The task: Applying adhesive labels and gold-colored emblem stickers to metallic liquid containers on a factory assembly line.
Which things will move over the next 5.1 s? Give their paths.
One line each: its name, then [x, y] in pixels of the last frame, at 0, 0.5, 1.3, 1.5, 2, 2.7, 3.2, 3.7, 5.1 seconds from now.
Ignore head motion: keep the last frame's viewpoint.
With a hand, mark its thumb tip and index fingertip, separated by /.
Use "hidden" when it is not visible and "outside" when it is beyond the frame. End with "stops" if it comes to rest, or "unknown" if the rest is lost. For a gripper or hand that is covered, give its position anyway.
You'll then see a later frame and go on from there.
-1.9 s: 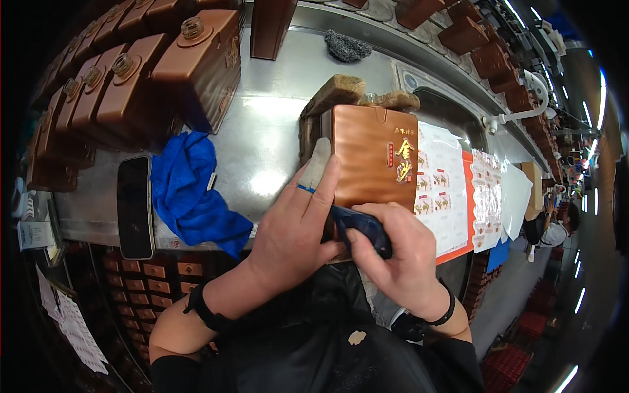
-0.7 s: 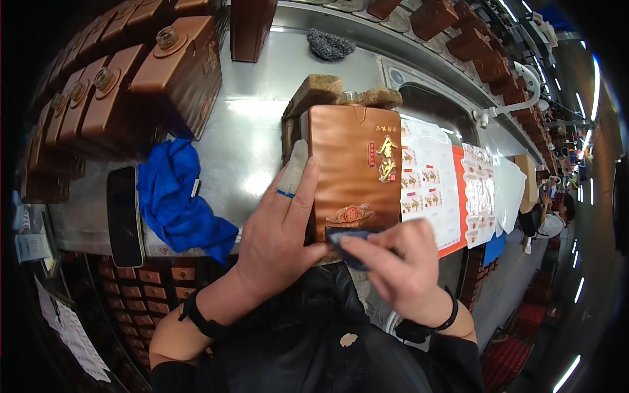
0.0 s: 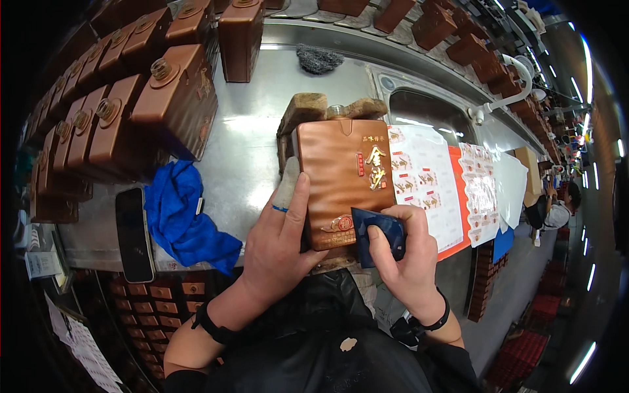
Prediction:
dark blue squeegee card: [376, 236] [361, 233] [426, 225] [435, 226] [435, 228] [429, 228] [429, 231] [367, 227] [338, 257]
left hand: [321, 250]/[304, 176] [323, 245]/[308, 175] [349, 257]/[362, 234] [337, 263]/[349, 238] [331, 264]/[348, 238] [350, 270]/[372, 247] [347, 272]/[367, 246] [330, 253]/[333, 193] [329, 233]/[332, 171]
right hand: [367, 233]/[385, 215] [347, 230]/[366, 212] [431, 218]/[440, 208] [438, 219]/[447, 210] [439, 221]/[447, 213] [433, 221]/[441, 212] [431, 225]/[441, 215] [370, 231]/[376, 213] [359, 262]/[335, 249]

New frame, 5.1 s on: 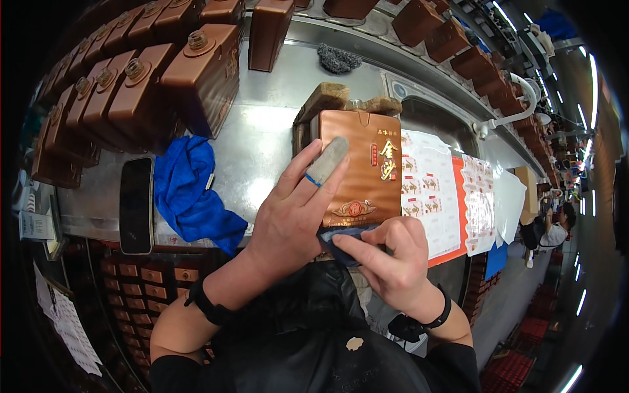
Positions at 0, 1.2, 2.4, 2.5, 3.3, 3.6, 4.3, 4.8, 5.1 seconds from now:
copper bottle with gold lettering: [359, 170] [359, 169] [369, 162] stops
dark blue squeegee card: [344, 244] [360, 214] [444, 225] [444, 224] [451, 233] [446, 228] [444, 223] [447, 228] [445, 229]
blue cloth: [194, 195] [194, 195] [194, 195] [197, 178] [348, 210] [362, 196] [326, 199] [316, 199] [349, 197]
left hand: [336, 222]/[347, 159] [335, 234]/[329, 150] [260, 222]/[249, 178] [241, 222]/[229, 182] [331, 255]/[349, 243] [345, 249]/[363, 232] [304, 248]/[326, 242] [301, 247]/[321, 241] [331, 245]/[351, 234]
right hand: [363, 253]/[343, 234] [353, 211]/[373, 200] [450, 221]/[452, 218] [450, 219]/[451, 216] [459, 227]/[460, 224] [455, 223]/[457, 220] [450, 219]/[452, 211] [454, 223]/[456, 216] [453, 223]/[456, 215]

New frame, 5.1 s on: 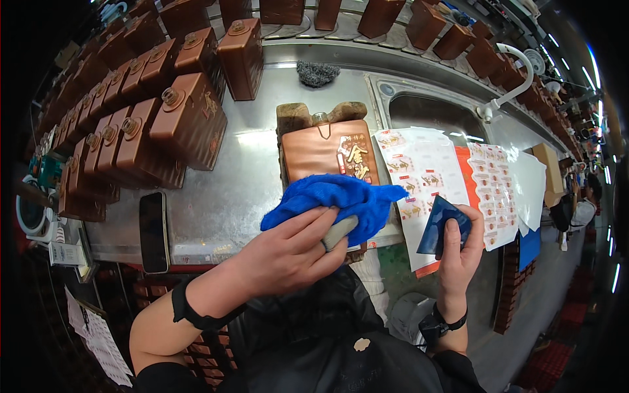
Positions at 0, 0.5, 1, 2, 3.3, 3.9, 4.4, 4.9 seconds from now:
copper bottle with gold lettering: [329, 165] [329, 165] [323, 187] [327, 183] [331, 184] [194, 288] outside outside
dark blue squeegee card: [442, 226] [427, 227] [350, 246] [330, 256] [360, 264] [506, 177] hidden hidden
blue cloth: [332, 206] [195, 194] [185, 204] stops
left hand: [319, 255]/[336, 242] [206, 216]/[188, 176] [317, 256]/[294, 177] [327, 245]/[290, 168] [308, 226]/[278, 154] [177, 271]/[179, 252] outside outside
right hand: [449, 219]/[453, 210] [421, 226]/[430, 208] [359, 264]/[336, 250] [343, 255]/[329, 237] [374, 271]/[354, 252] [505, 181]/[506, 152] unknown

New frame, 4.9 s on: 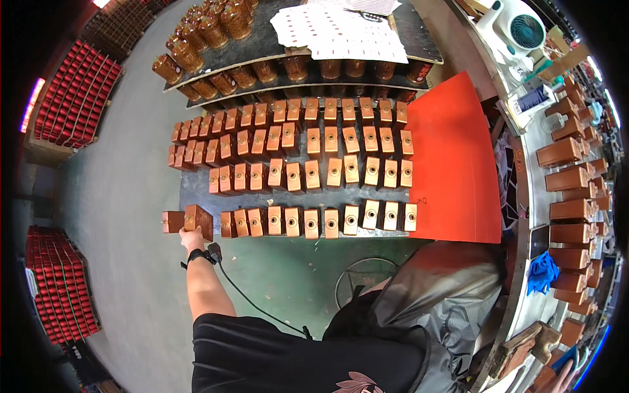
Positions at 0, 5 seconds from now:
copper bottle with gold lettering: [199, 221] [213, 224]
left hand: [200, 226]/[183, 227] [329, 210]/[326, 182]

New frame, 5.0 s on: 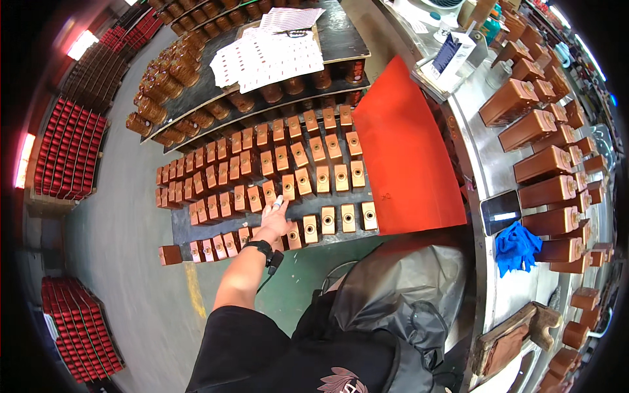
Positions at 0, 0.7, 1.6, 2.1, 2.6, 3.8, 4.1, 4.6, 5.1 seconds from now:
dark blue squeegee card: hidden hidden hidden hidden hidden hidden hidden [566, 347] [571, 307]
left hand: [290, 224]/[283, 200] [294, 224]/[285, 202] [319, 219]/[308, 194] [299, 219]/[283, 199] [276, 219]/[258, 203] [222, 213]/[205, 204] [284, 196]/[285, 193] [407, 257]/[419, 251] [492, 300]/[509, 298]

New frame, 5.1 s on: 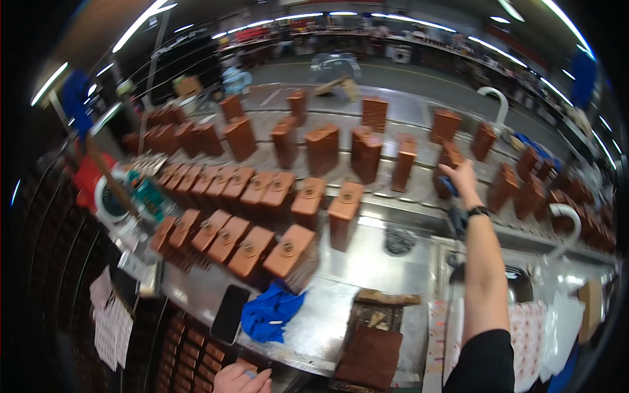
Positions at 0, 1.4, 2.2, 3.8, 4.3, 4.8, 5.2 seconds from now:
dark blue squeegee card: [447, 185] [430, 380] [433, 368] [432, 365] [478, 372] [480, 321] [480, 311]
plain embossed copper bottle: [449, 167] [379, 382] [390, 345] [359, 332] [356, 332] [366, 332] [376, 335]
gold and red label sticker: hidden hidden hidden [468, 341] [468, 341] [462, 312] [465, 305]
left hand: [266, 378]/[270, 368] [343, 368]/[409, 376] [387, 337]/[372, 308] [352, 324]/[347, 298] [348, 321]/[346, 299] [359, 327]/[348, 295] [371, 323]/[352, 283]
right hand: [441, 166]/[462, 163] [418, 362]/[402, 336] [408, 346]/[411, 318] [422, 333]/[427, 314] [473, 350]/[479, 352] [466, 307]/[474, 294] [467, 297]/[471, 292]

